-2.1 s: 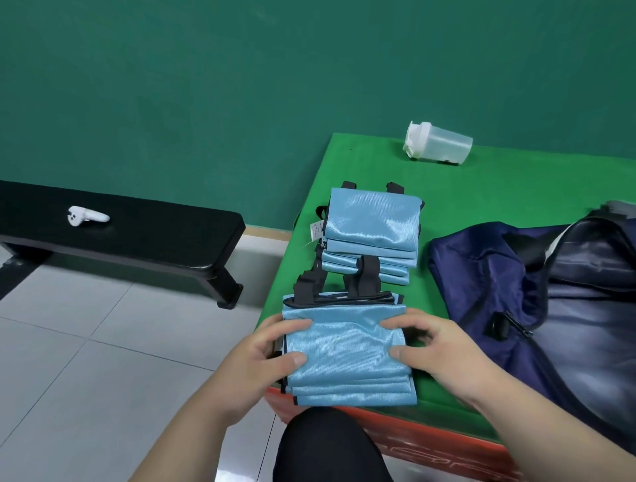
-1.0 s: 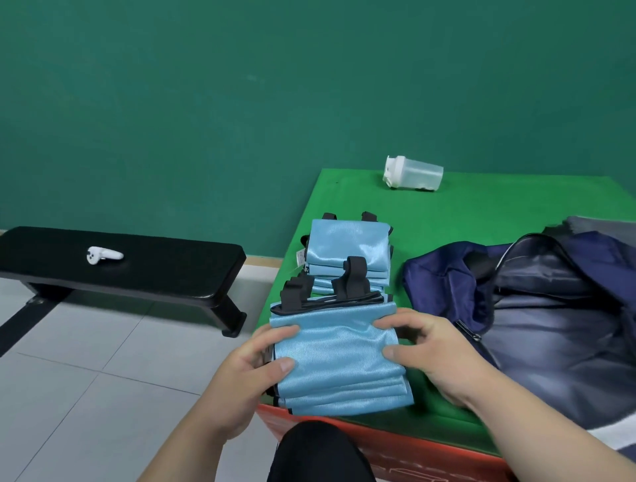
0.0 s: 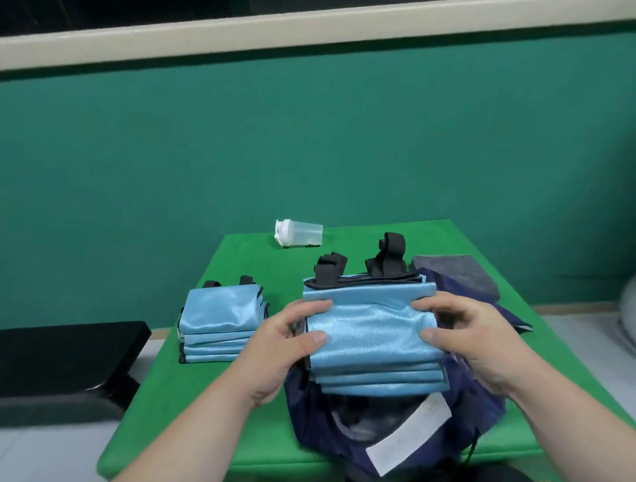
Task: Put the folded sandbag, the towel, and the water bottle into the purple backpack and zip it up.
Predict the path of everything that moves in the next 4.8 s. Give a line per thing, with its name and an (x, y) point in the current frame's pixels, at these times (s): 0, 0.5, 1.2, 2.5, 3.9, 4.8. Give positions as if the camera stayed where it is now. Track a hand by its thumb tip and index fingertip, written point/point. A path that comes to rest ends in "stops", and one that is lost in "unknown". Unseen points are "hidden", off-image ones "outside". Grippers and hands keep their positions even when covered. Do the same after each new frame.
folded light blue sandbag: (373, 332) (391, 332) (366, 369) (361, 364) (360, 369) (359, 360)
purple backpack: (397, 398) (397, 398) (397, 398) (389, 374) (383, 378) (375, 377)
left hand: (328, 341)/(332, 306) (364, 345)/(364, 315) (338, 378)/(351, 357) (295, 393)/(291, 380) (318, 338)/(319, 345) (378, 366)/(385, 356)
right hand: (417, 338)/(410, 308) (427, 340)/(422, 316) (398, 374)/(391, 353) (340, 399)/(330, 352) (382, 368)/(386, 332) (403, 377)/(406, 354)

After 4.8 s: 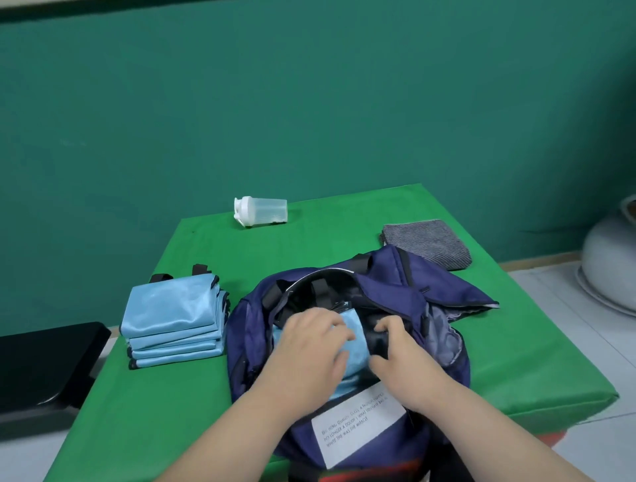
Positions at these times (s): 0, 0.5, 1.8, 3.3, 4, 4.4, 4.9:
folded light blue sandbag: (323, 350) (304, 343) (291, 346) (289, 347) (320, 346) stops
purple backpack: (348, 358) (344, 355) (340, 355) (343, 356) (376, 327) stops
left hand: (343, 354)/(351, 342) (376, 370)/(368, 367) (311, 388)/(312, 379) (333, 399)/(337, 389) (157, 374)/(169, 347) (129, 311)/(137, 296) (140, 317)/(143, 304)
right hand: (373, 360)/(375, 336) (404, 360)/(387, 307) (389, 380)/(381, 306) (356, 355)/(343, 289) (197, 334)/(195, 303) (178, 298)/(179, 283) (201, 302)/(190, 295)

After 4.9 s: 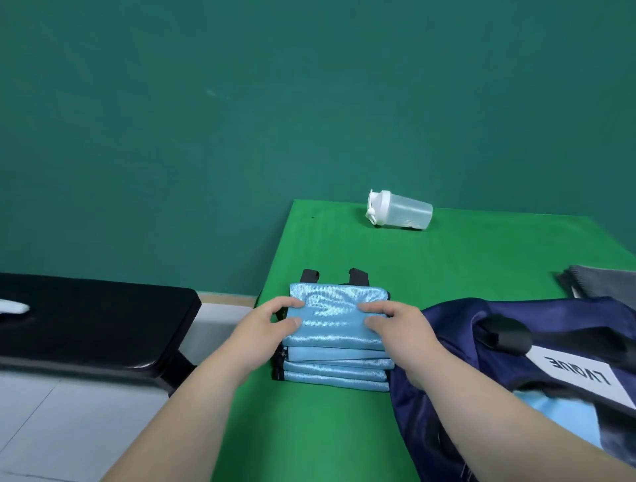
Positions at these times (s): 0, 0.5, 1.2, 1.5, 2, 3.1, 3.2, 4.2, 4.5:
folded light blue sandbag: (335, 328) (282, 446) (282, 478) outside outside outside outside outside outside
left hand: (297, 318)/(303, 303) (229, 461)/(232, 433) outside outside outside outside outside outside outside
right hand: (374, 319)/(361, 306) (324, 428)/(312, 413) (325, 464)/(310, 443) outside/(309, 458) outside/(315, 478) outside outside outside outside

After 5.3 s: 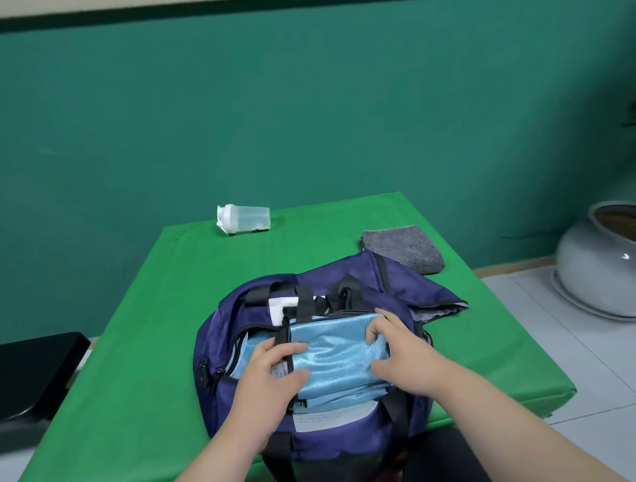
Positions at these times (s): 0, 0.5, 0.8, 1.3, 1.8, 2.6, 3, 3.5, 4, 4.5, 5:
folded light blue sandbag: (338, 359) (345, 351) (359, 347) (368, 343) (371, 345) (376, 335) (371, 337) (371, 334) (366, 333) (377, 327) (377, 327)
purple backpack: (318, 363) (318, 363) (318, 363) (328, 353) (330, 359) (330, 360) (328, 363) (328, 358) (330, 353) (326, 348) (324, 349)
left hand: (311, 369)/(315, 349) (319, 359)/(324, 337) (335, 350)/(342, 331) (300, 343)/(317, 327) (299, 344)/(305, 331) (305, 358)/(319, 348) (304, 305)/(307, 297) (283, 305)/(292, 308) (288, 271)/(299, 269) (329, 409)/(311, 406) (330, 438)/(314, 415)
right hand: (374, 365)/(371, 344) (377, 358)/(364, 345) (377, 346)/(361, 326) (310, 369)/(330, 341) (327, 394)/(333, 349) (338, 363)/(348, 337) (336, 370)/(341, 331) (340, 370)/(339, 323) (337, 364)/(336, 316) (397, 385)/(398, 364) (417, 405)/(427, 399)

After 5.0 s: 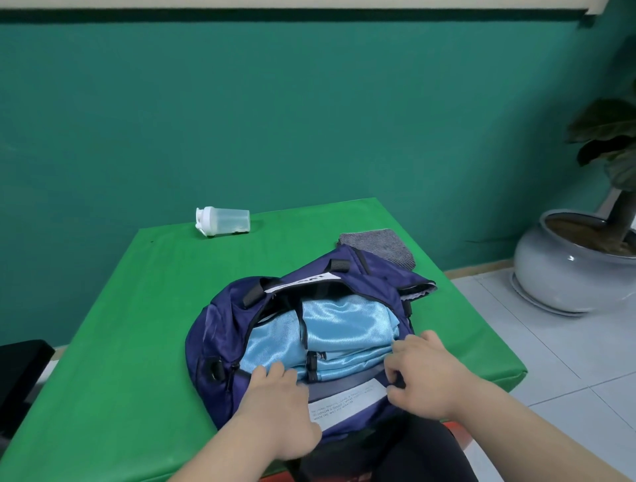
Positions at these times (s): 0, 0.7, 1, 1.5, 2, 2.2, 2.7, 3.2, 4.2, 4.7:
purple backpack: (303, 350) (305, 347) (315, 351) (315, 351) (315, 351) (315, 351) (315, 351) (315, 351) (322, 354) (315, 354)
folded gray towel: (379, 247) (379, 247) (379, 247) (379, 247) (381, 241) (381, 209) (308, 321) (324, 347) (224, 312) (224, 312)
left hand: (312, 421)/(296, 403) (333, 391)/(324, 376) (361, 320)/(346, 324) (365, 244)/(359, 234) (359, 239)/(364, 231) (353, 205)/(358, 193) (280, 350)/(295, 324) (284, 375)/(299, 351) (222, 313)/(222, 317) (264, 382)/(252, 353)
right hand: (390, 387)/(399, 382) (411, 374)/(399, 356) (404, 317)/(396, 304) (399, 246)/(395, 241) (395, 242)/(390, 231) (402, 215)/(400, 197) (346, 330)/(342, 313) (381, 349)/(370, 348) (370, 274)/(369, 278) (387, 320)/(386, 310)

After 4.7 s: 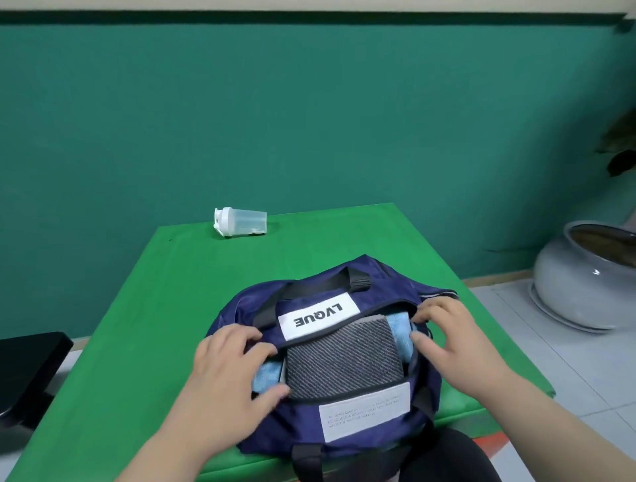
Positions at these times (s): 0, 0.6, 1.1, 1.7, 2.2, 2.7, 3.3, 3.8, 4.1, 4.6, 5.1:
purple backpack: (328, 360) (307, 346) (254, 332) (254, 332) (254, 332) (254, 332) (212, 335) (202, 336) (213, 330) (214, 342) (215, 347)
clear water bottle with white lid: (240, 222) (240, 222) (240, 222) (240, 221) (254, 227) (353, 249) (395, 325) (382, 327) (369, 311) (336, 306) (334, 312)
left hand: (286, 393)/(273, 361) (235, 378)/(235, 368) (178, 326)/(187, 309) (220, 230)/(215, 207) (224, 234)/(218, 212) (311, 268)/(310, 256) (341, 305)/(329, 288) (326, 296)/(323, 298) (331, 254)/(322, 262) (324, 272)/(314, 282) (325, 294)/(315, 296)
right hand: (412, 334)/(411, 323) (342, 361)/(362, 288) (258, 270)/(273, 248) (248, 226)/(250, 203) (264, 230)/(261, 211) (368, 266)/(371, 237) (420, 346)/(418, 311) (405, 347)/(403, 311) (387, 329)/(391, 294) (335, 310)/(346, 291) (336, 314)/(351, 289)

